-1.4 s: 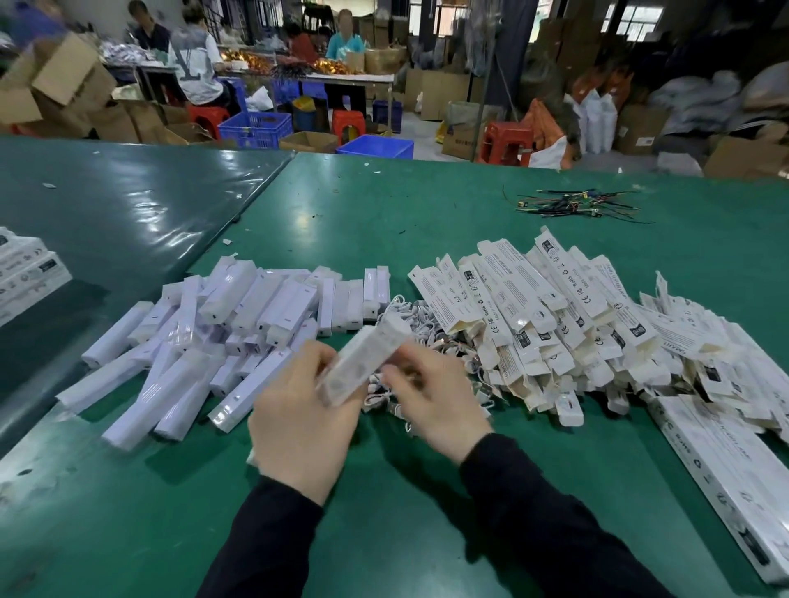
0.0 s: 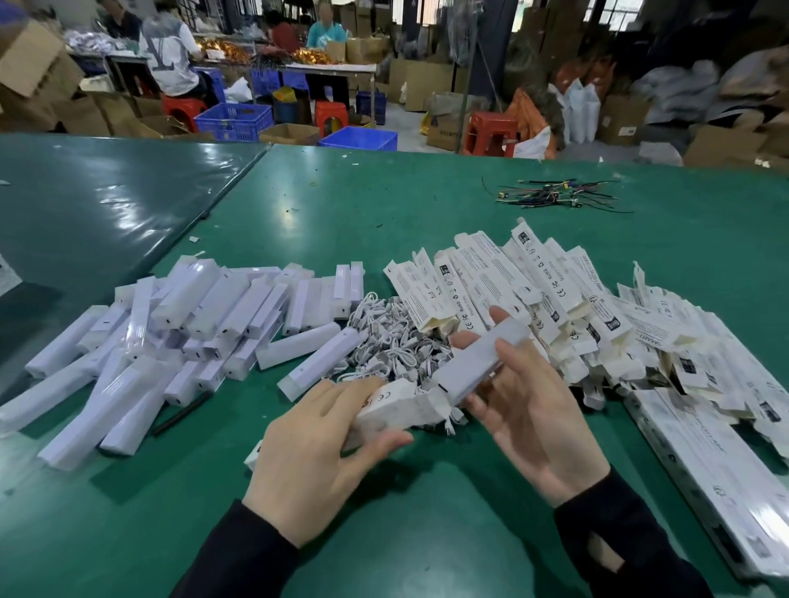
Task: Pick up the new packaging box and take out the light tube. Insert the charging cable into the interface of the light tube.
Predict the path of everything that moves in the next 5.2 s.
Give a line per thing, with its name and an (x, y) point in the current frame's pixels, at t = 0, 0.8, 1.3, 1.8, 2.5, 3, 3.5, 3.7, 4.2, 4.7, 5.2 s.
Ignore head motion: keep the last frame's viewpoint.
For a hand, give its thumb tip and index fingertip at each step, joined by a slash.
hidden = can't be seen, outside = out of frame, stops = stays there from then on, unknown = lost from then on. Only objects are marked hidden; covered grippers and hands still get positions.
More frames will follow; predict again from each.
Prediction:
long white printed lamp box: (349, 425) (348, 500) (359, 491) (342, 500) (337, 509) (335, 521) (342, 514) (332, 496) (336, 494) (339, 501) (348, 502)
white LED light tube: (481, 360) (474, 354) (460, 374) (470, 368) hidden hidden hidden hidden hidden hidden hidden
coiled white charging cable: hidden hidden hidden hidden hidden hidden hidden (424, 416) (386, 424) (388, 421) (444, 367)
left hand: (407, 421)/(382, 384) (411, 456)/(425, 401) (410, 499)/(442, 396) (396, 499)/(428, 405) (430, 464)/(449, 450) (403, 437)/(420, 412) (409, 437)/(409, 403) (386, 412)/(375, 379) (390, 416)/(373, 387) (388, 429)/(379, 400) (389, 397)/(405, 415)
right hand: (493, 349)/(473, 313) (499, 338)/(468, 326) (479, 346)/(464, 348) (475, 353)/(484, 321) (426, 392)/(407, 400) (390, 452)/(388, 462) (426, 414)/(445, 411) (412, 424)/(426, 411) (399, 417)/(398, 411) (372, 447)/(392, 376) (456, 368)/(443, 361)

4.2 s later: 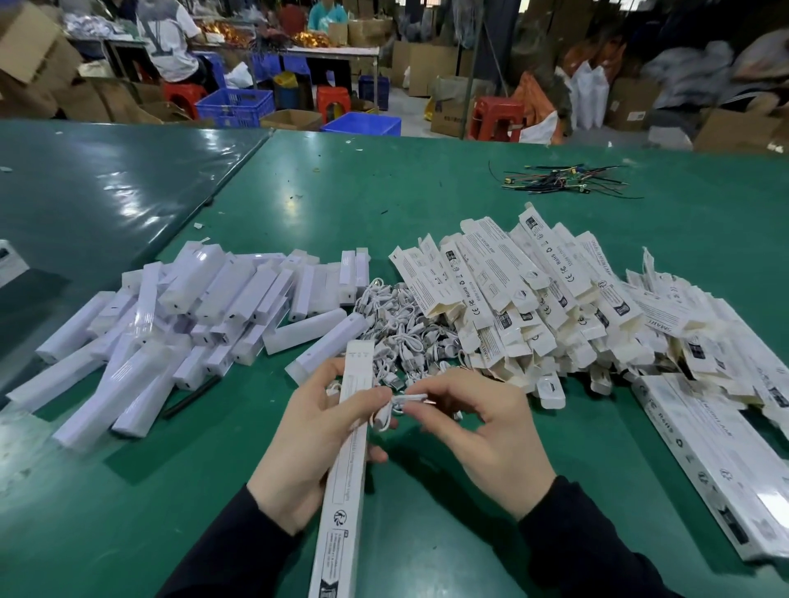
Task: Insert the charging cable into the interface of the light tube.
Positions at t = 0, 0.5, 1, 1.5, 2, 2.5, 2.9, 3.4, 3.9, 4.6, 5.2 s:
long white printed lamp box: (345, 475) (348, 482) (360, 482) (359, 492) (362, 487) (365, 501) (362, 496) (362, 494) (370, 501) (382, 501) (377, 503)
coiled white charging cable: (394, 407) (396, 404) (452, 351) (430, 377) (439, 370) hidden hidden hidden hidden hidden hidden
left hand: (398, 399)/(381, 371) (396, 412)/(386, 384) (398, 379)/(412, 398) (402, 394)/(437, 430) (390, 379)/(409, 369) (412, 409)/(426, 394) (403, 398)/(409, 369) (407, 393)/(408, 397) (446, 449)/(407, 396) (416, 409)/(422, 417) (412, 407)/(395, 403)
right hand: (407, 400)/(406, 394) (380, 429)/(400, 360) (464, 352)/(452, 344) (442, 368)/(414, 370) (446, 357)/(426, 375) (425, 411)/(424, 415) (419, 403)/(403, 433) (418, 389)/(408, 393) (425, 394)/(407, 379) (414, 401)/(402, 384) (418, 395)/(399, 392)

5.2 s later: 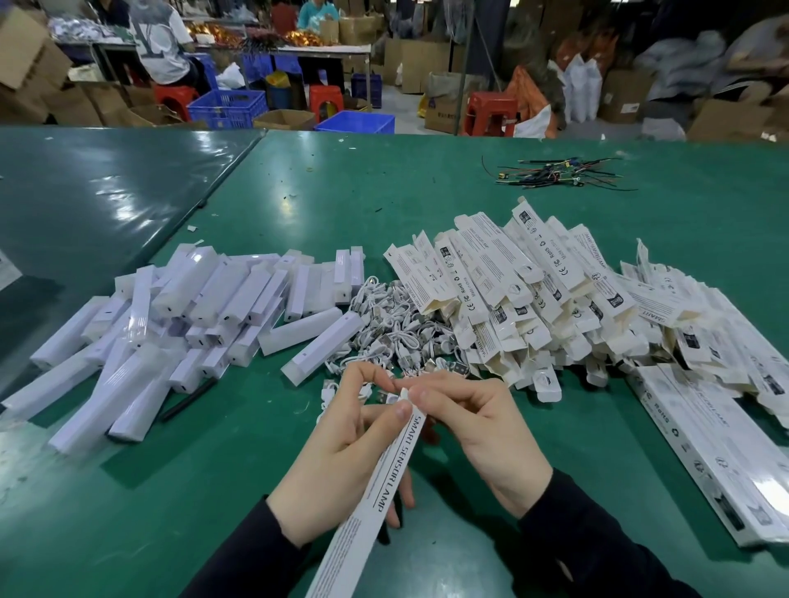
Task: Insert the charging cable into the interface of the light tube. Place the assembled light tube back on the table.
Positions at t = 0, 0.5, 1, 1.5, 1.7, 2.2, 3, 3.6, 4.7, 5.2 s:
long white printed lamp box: (372, 499) (352, 455) (673, 483) (665, 450) stops
long white printed lamp box: (415, 279) (415, 279) (415, 279) (415, 279) (415, 279) (410, 274) (318, 350) (343, 397) (373, 411) (409, 444)
left hand: (408, 403)/(391, 400) (318, 346)/(348, 341) (327, 353)/(351, 349) (306, 347)/(309, 336) (320, 354)/(310, 339) (318, 353)/(319, 347) (344, 340)/(353, 334) (398, 382)/(376, 362) (389, 384)/(379, 354) (436, 457)/(409, 359)
right hand: (414, 392)/(395, 389) (364, 442)/(364, 381) (633, 488)/(641, 466) (514, 367)/(512, 350) (456, 342)/(460, 319) (444, 300)/(455, 308) (409, 374)/(414, 376) (354, 458)/(352, 452) (366, 407)/(344, 471) (429, 374)/(415, 364)

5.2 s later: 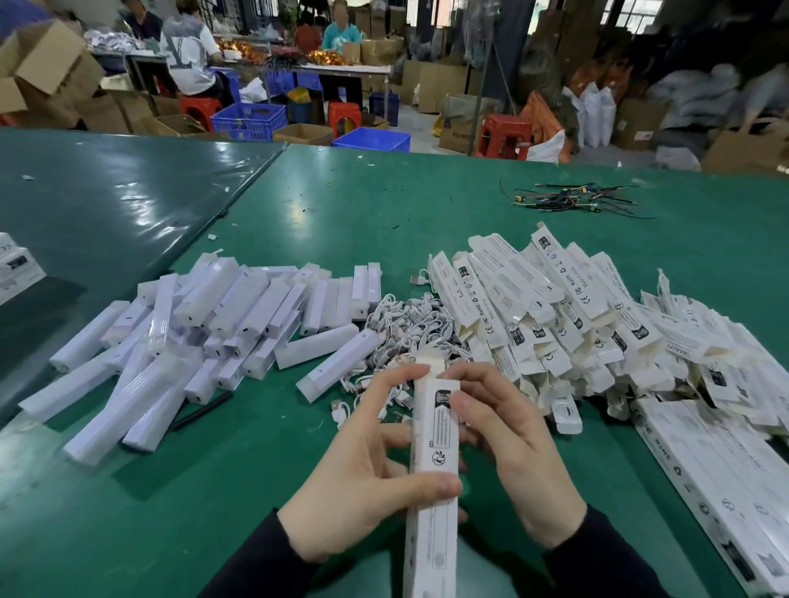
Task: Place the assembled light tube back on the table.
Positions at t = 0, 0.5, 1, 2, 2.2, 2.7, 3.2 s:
long white printed lamp box: (434, 475) (438, 499) (436, 505) (370, 395) (438, 364) (456, 359) (278, 359)
left hand: (457, 487)/(432, 384) (467, 493)/(453, 422) (468, 481)/(429, 417) (297, 361)/(282, 362) (351, 379)/(345, 349) (341, 363)/(322, 318) (320, 366)/(312, 344)
right hand: (451, 400)/(437, 388) (468, 369)/(426, 389) (450, 395)/(426, 392) (415, 438)/(412, 411) (495, 366)/(469, 377) (514, 359)/(486, 369) (401, 345)/(377, 332)

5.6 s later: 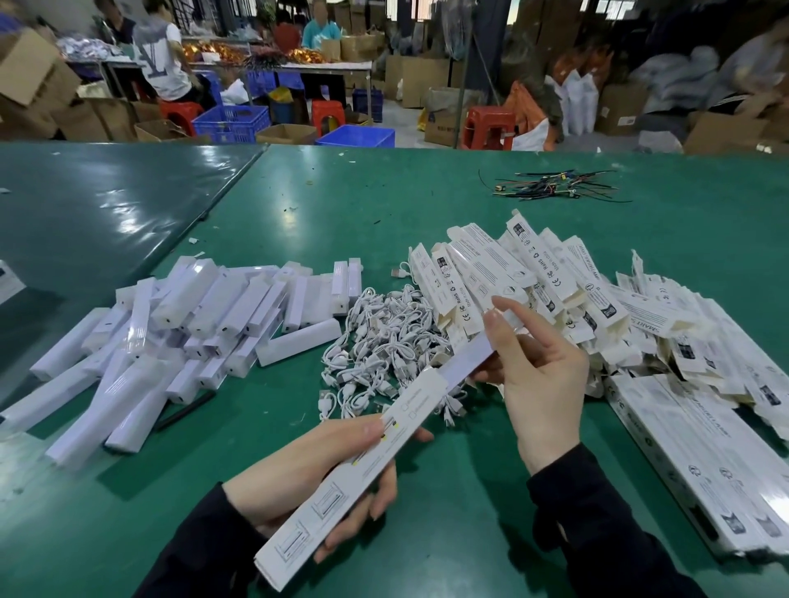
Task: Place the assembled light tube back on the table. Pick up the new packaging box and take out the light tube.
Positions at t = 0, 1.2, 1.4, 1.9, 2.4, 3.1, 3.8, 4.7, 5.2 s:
long white printed lamp box: (357, 475) (355, 469) (351, 482) (311, 429) (309, 429) (325, 435) (332, 448) (324, 453) (323, 473)
coiled white charging cable: hidden hidden hidden (451, 398) (451, 372) (403, 382) (407, 379) (381, 415) (411, 376)
left hand: (381, 410)/(409, 454) (384, 416)/(415, 396) (399, 416)/(425, 402) (334, 366)/(340, 362) (314, 353)/(349, 369) (372, 406)/(363, 383) (387, 427)/(373, 392) (383, 440)/(370, 408) (385, 409)/(391, 414)
right hand: (493, 312)/(490, 296) (416, 391)/(407, 419) (403, 399)/(397, 428) (427, 407)/(440, 391) (451, 369)/(442, 360) (415, 378)/(419, 356) (424, 371)/(424, 359) (360, 449)/(364, 389) (410, 385)/(405, 356)

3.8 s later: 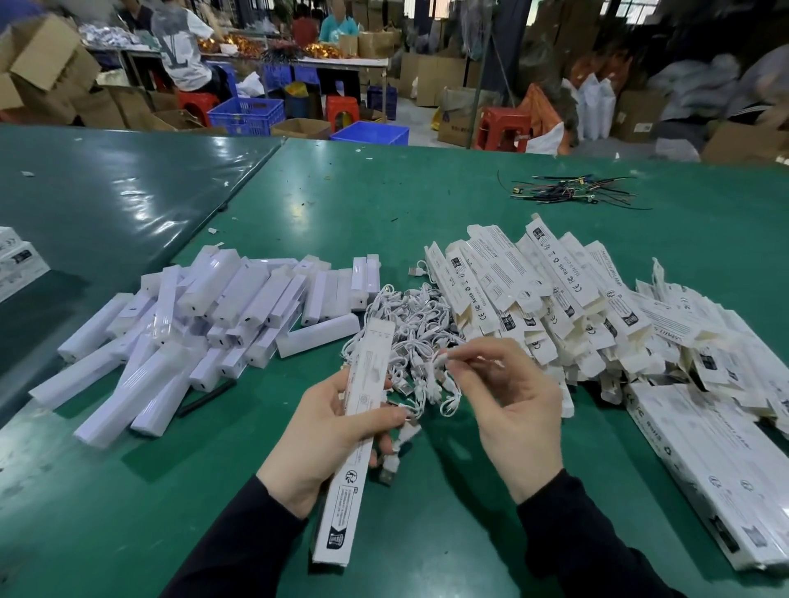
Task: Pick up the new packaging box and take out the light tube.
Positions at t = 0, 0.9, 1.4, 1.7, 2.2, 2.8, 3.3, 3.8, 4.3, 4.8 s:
long white printed lamp box: (355, 441) (349, 445) (346, 465) (367, 486) (380, 486) (377, 497) (387, 500) (387, 501) (383, 494) (376, 488)
coiled white charging cable: (432, 376) (405, 411) (437, 373) (451, 360) (448, 365) (438, 373) (438, 399) (439, 401) (438, 392) hidden
left hand: (411, 423)/(394, 388) (407, 435)/(394, 403) (410, 405)/(413, 411) (416, 407)/(430, 450) (418, 395)/(443, 422) (439, 440)/(431, 376) (446, 456)/(425, 400) (446, 455)/(424, 404) (436, 441)/(420, 395) (427, 432)/(411, 391)
right hand: (447, 369)/(450, 357) (383, 443)/(388, 384) (437, 382)/(431, 353) (457, 360)/(448, 328) (455, 362)/(448, 356) (446, 358)/(435, 358) (432, 389)/(428, 391) (434, 401)/(433, 397) (432, 392)/(443, 383) (434, 379)/(422, 399)

